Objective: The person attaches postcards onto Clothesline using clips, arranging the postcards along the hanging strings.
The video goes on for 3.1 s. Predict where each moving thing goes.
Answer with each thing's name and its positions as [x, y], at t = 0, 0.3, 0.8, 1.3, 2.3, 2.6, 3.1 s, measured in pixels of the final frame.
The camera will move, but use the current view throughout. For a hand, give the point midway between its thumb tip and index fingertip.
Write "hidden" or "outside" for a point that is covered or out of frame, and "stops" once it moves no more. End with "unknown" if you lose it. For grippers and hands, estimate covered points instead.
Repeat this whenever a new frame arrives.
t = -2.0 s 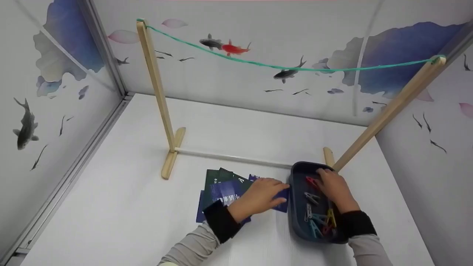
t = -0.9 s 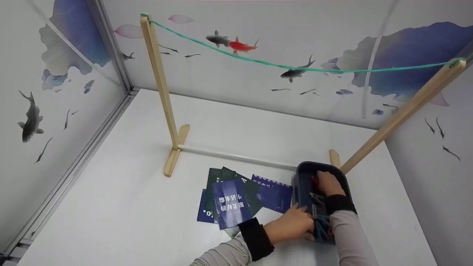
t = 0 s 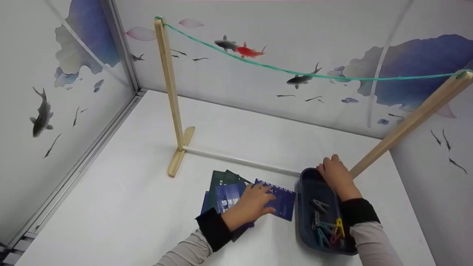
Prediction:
blue postcard with large white lettering: [231, 199] [231, 199] [231, 199] [226, 204] [218, 199] [219, 194] [207, 168]
red clip: [302, 169] [296, 161] [280, 166] [281, 168] [267, 166] [265, 163] [245, 148]
left hand: [278, 205] [247, 191] [230, 192] [225, 192] [227, 188] [228, 193] [206, 152]
right hand: [324, 167] [302, 161] [281, 163] [279, 168] [266, 167] [264, 165] [244, 150]

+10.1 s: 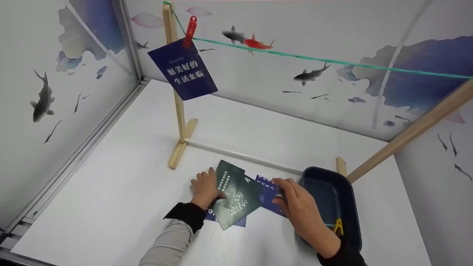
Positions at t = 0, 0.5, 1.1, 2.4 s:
green postcard with small text: [228, 181] [230, 167] [227, 101] [225, 81]
gray clip: [280, 189] [278, 167] [256, 80] [228, 39]
left hand: [223, 184] [226, 166] [222, 107] [220, 88]
right hand: [276, 189] [278, 163] [267, 77] [239, 30]

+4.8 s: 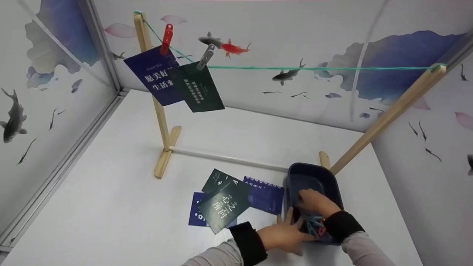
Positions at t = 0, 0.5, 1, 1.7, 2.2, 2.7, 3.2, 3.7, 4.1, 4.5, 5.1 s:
green postcard with four large characters: [225, 205] [225, 205] [225, 205] [229, 200] [227, 202] [223, 198] [221, 188] [220, 180] [228, 165] [236, 117] [226, 101]
gray clip: hidden hidden hidden [288, 168] [273, 176] [265, 178] [268, 177] [267, 179] [264, 155] [260, 87] [251, 61]
left hand: [312, 243] [312, 252] [318, 246] [248, 201] [225, 199] [221, 194] [218, 182] [219, 174] [225, 161] [229, 118] [220, 104]

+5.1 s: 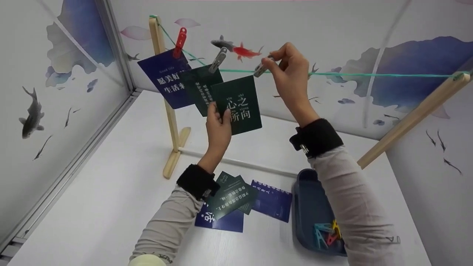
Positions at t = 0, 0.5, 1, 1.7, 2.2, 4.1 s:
gray clip: [263, 66] [259, 64] [255, 68] [255, 73] [252, 79] [252, 79]
left hand: [230, 108] [233, 106] [236, 105] [233, 126] [239, 141] [312, 247]
right hand: [269, 62] [263, 57] [259, 59] [256, 63] [270, 74] [320, 219]

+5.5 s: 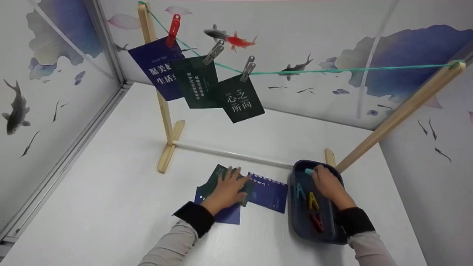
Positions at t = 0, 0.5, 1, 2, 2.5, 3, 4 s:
green postcard with two text lines: [226, 188] [231, 189] [231, 177] [267, 105] stops
light blue clip: [310, 172] [289, 170] [279, 163] [301, 71] [290, 65] [285, 72] [284, 75]
left hand: [253, 186] [228, 187] [228, 169] [259, 115] [261, 113] [262, 115] [264, 133]
right hand: [315, 174] [295, 165] [282, 163] [310, 69] [298, 59] [292, 63] [304, 63]

